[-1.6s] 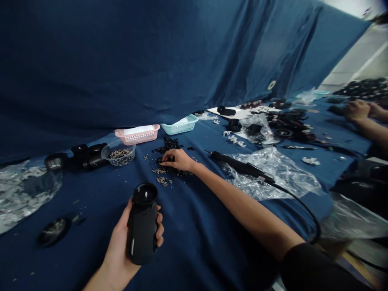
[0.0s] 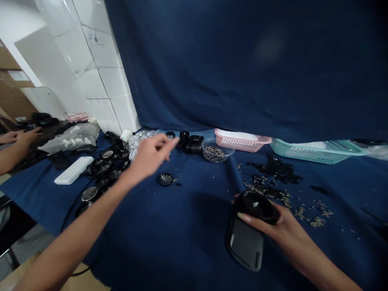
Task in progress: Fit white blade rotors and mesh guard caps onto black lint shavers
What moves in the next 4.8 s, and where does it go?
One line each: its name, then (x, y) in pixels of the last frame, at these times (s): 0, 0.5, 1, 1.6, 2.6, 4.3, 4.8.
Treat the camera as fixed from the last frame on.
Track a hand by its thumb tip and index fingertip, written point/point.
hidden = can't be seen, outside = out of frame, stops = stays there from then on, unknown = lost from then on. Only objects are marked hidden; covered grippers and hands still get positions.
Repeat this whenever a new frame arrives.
black lint shaver body: (249, 231) (234, 240) (234, 243) (235, 244) (239, 240) (236, 222) (243, 243)
black mesh guard cap: hidden hidden hidden (104, 157) (141, 189) stops
left hand: (176, 143)/(171, 152) (100, 165)/(99, 163) (97, 162)/(96, 157) (108, 157)/(104, 153) (151, 159)/(152, 148) unknown
right hand: (237, 212)/(235, 199) (222, 228)/(219, 205) (222, 228)/(219, 210) (223, 227)/(223, 215) (225, 227)/(223, 214) (224, 239)/(220, 207) (229, 238)/(224, 201)

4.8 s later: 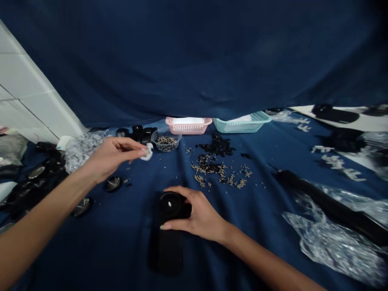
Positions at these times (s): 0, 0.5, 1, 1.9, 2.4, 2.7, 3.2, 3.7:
black lint shaver body: (171, 232) (175, 237) (175, 237) (167, 224) (157, 226) (159, 229) (155, 229) (148, 235)
white blade rotor: (147, 151) (176, 193) (188, 183) (186, 191) (180, 190) (178, 190) (180, 188) (172, 202)
left hand: (147, 151)/(144, 149) (175, 192)/(175, 190) (172, 204)/(174, 180) (171, 208)/(174, 184) (158, 178)/(172, 184) (161, 182)/(175, 189) (158, 181)/(173, 194) (158, 183)/(172, 198)
right hand: (162, 231)/(163, 194) (172, 216)/(177, 175) (184, 196)/(186, 173) (182, 202)/(180, 179) (180, 202)/(179, 173) (179, 201)/(174, 181) (182, 199)/(178, 178) (176, 213)/(170, 191)

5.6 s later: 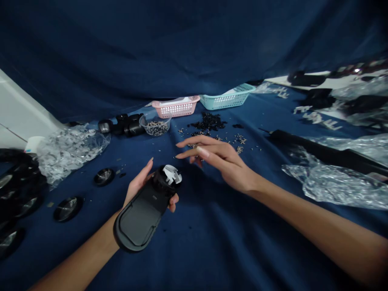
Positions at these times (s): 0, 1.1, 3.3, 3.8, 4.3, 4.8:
black lint shaver body: hidden (144, 212) (136, 211) (138, 219) (140, 206) (152, 203)
white blade rotor: hidden (169, 174) (145, 170) (153, 183) (150, 168) (163, 168)
black mesh guard cap: (104, 176) (104, 176) (104, 176) (102, 175) (202, 142) (198, 156)
right hand: (195, 152)/(178, 164) (178, 179)/(172, 172) (151, 171)/(147, 158) (88, 179)/(87, 175) (197, 146)/(191, 131) (188, 176)/(183, 142)

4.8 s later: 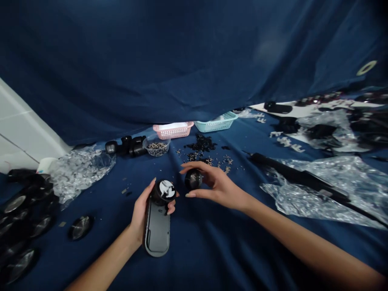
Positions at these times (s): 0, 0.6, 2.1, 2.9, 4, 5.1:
black lint shaver body: (159, 220) (165, 217) (177, 237) (177, 234) (183, 193) (184, 238)
white blade rotor: (167, 189) (173, 189) hidden hidden (195, 184) hidden
black mesh guard cap: (193, 179) (190, 182) (191, 208) (189, 206) (204, 182) (194, 203)
left hand: (158, 180)/(173, 188) (164, 182)/(178, 193) (181, 196)/(187, 191) (180, 195)/(186, 197) (197, 193)/(188, 177) (187, 189)/(198, 201)
right hand: (187, 196)/(182, 169) (189, 199)/(182, 174) (194, 228)/(177, 187) (193, 228)/(182, 194) (206, 179)/(198, 182) (196, 218)/(190, 194)

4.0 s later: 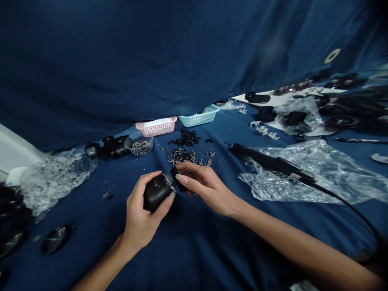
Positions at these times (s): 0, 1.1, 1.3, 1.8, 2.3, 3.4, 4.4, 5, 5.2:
black lint shaver body: (157, 192) (158, 238) (160, 243) (158, 241) (160, 243) (155, 239) (154, 234) (166, 222) (157, 212)
black mesh guard cap: (179, 179) (169, 200) (170, 202) (171, 201) (173, 203) (171, 205) (170, 203) (180, 212) (175, 202)
left hand: (171, 191)/(163, 176) (163, 187)/(174, 199) (163, 189)/(173, 203) (161, 189)/(172, 196) (163, 190)/(173, 197) (161, 191)/(163, 199) (158, 191)/(161, 200) (178, 226)/(182, 213) (170, 216)/(168, 197)
right hand: (176, 177)/(173, 179) (169, 217)/(165, 193) (165, 215)/(166, 195) (176, 222)/(159, 189) (175, 228)/(166, 193) (173, 230)/(165, 193) (165, 223)/(169, 198) (168, 186)/(188, 225) (179, 174)/(192, 223)

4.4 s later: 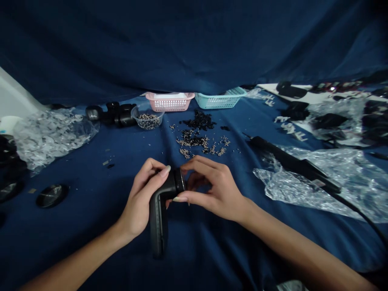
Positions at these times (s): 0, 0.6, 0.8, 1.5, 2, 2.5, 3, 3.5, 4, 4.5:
black lint shaver body: (159, 212) (170, 201) (166, 190) (160, 211) (157, 211) (159, 214) (165, 210) (189, 189) (171, 229) (174, 262)
black mesh guard cap: (179, 182) (189, 194) (188, 183) (180, 181) (177, 181) (178, 184) (184, 183) (196, 189) (228, 206) (246, 214)
left hand: (169, 167)/(169, 178) (182, 206)/(190, 195) (178, 196)/(183, 175) (170, 165)/(171, 174) (168, 165)/(169, 173) (172, 166)/(170, 174) (176, 169)/(174, 173) (186, 138)/(187, 153) (199, 151)/(201, 167) (201, 141)/(219, 190)
right hand: (173, 202)/(178, 177) (181, 164)/(195, 208) (194, 153)/(199, 207) (177, 208)/(176, 177) (179, 198)/(174, 171) (183, 179)/(186, 181) (182, 179)/(186, 186) (193, 136)/(181, 153) (220, 266)/(182, 133) unknown

